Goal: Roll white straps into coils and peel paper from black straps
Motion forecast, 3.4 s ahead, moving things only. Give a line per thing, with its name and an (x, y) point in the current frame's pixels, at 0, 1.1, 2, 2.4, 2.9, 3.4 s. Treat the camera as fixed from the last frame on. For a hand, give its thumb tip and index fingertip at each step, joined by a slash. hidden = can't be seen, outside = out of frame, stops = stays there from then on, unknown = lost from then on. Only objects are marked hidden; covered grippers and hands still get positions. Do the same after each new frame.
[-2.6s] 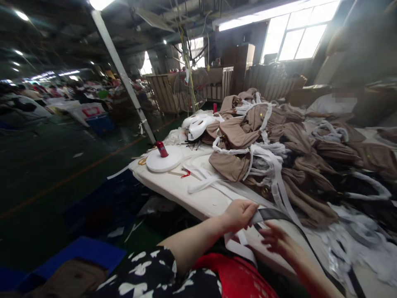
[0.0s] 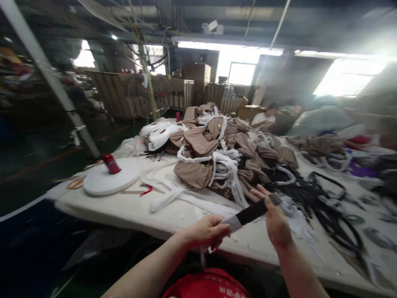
black strap in white paper sleeve: (243, 218) (253, 219) (252, 223) (247, 220) (246, 233) (229, 208)
left hand: (231, 227)/(226, 237) (242, 232)/(236, 241) (251, 229)/(245, 236) (251, 222)/(245, 231) (236, 215)/(242, 223) (227, 195)/(235, 194)

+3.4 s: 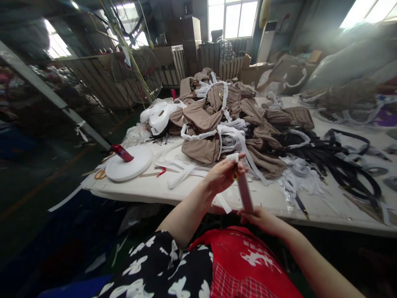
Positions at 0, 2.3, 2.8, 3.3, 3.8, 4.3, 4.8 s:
black strap in white paper sleeve: (241, 175) (232, 182) (232, 172) (232, 171) (246, 184) (240, 216) (243, 229)
left hand: (237, 162)/(245, 162) (254, 196)/(239, 198) (220, 159)/(239, 171) (225, 156)/(235, 161) (240, 196)/(243, 184) (249, 199)/(247, 200) (249, 205)/(245, 203)

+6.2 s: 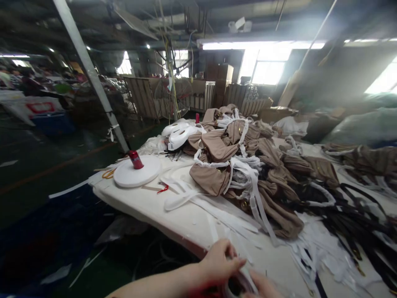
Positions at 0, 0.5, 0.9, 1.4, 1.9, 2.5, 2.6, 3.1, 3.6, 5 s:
black strap in white paper sleeve: (239, 284) (227, 272) (247, 275) (282, 265) (282, 263) (286, 283) (285, 285) (282, 290) (285, 294) outside
short white paper strip: hidden hidden hidden hidden hidden (319, 264) (324, 268) (340, 266) outside outside
left hand: (244, 265)/(235, 259) (233, 255)/(232, 260) (259, 258)/(254, 261) (291, 250)/(282, 259) (290, 244)/(284, 251) (290, 260)/(288, 265) (289, 263)/(287, 267) (281, 265)/(284, 271) (283, 268)/(287, 274) (289, 279)/(291, 284)
right hand: (238, 292)/(229, 280) (228, 270)/(225, 268) (255, 267)/(248, 270) (309, 267)/(305, 262) (308, 261)/(304, 263) (316, 262)/(317, 264) (314, 262)/(318, 265) (335, 265)/(339, 268) outside outside

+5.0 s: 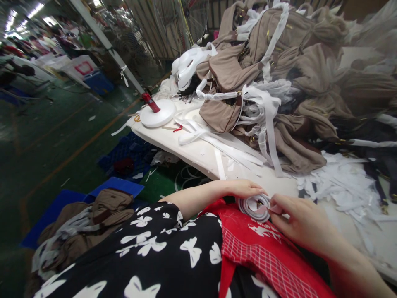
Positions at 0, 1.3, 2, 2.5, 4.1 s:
short white paper strip: (268, 207) (272, 197) (268, 200) (268, 203) hidden
left hand: (264, 193)/(267, 197) (275, 202)/(268, 208) (273, 196)/(263, 204) (269, 198)/(262, 204) (269, 176)/(267, 180)
right hand: (273, 210)/(275, 215) (266, 189)/(265, 196) (275, 195)/(272, 197) (275, 199)/(271, 204) unknown

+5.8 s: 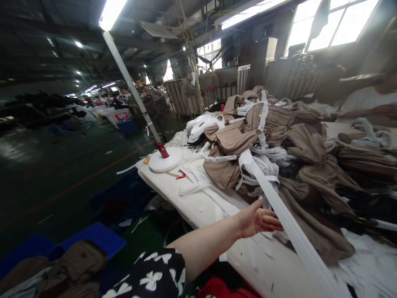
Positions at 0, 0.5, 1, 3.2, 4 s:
long white paper sleeve: hidden hidden (324, 220) outside (278, 285)
left hand: (258, 197)/(278, 218) (277, 214)/(282, 225) (253, 268)/(251, 275) (246, 222)/(244, 224) (302, 291)/(292, 290)

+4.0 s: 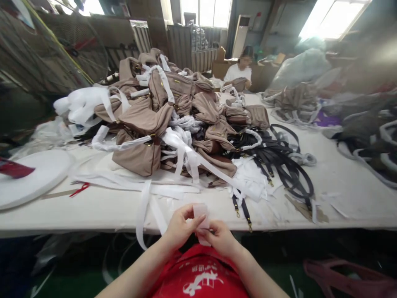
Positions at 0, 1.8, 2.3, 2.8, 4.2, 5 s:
long white paper sleeve: (201, 220) (175, 237) outside outside (238, 271) outside
black strap with gold clasp: hidden (286, 182) (283, 229) outside outside outside
left hand: (205, 215)/(203, 219) (165, 239)/(163, 247) unknown
right hand: (196, 231)/(195, 238) (303, 200)/(303, 211) unknown

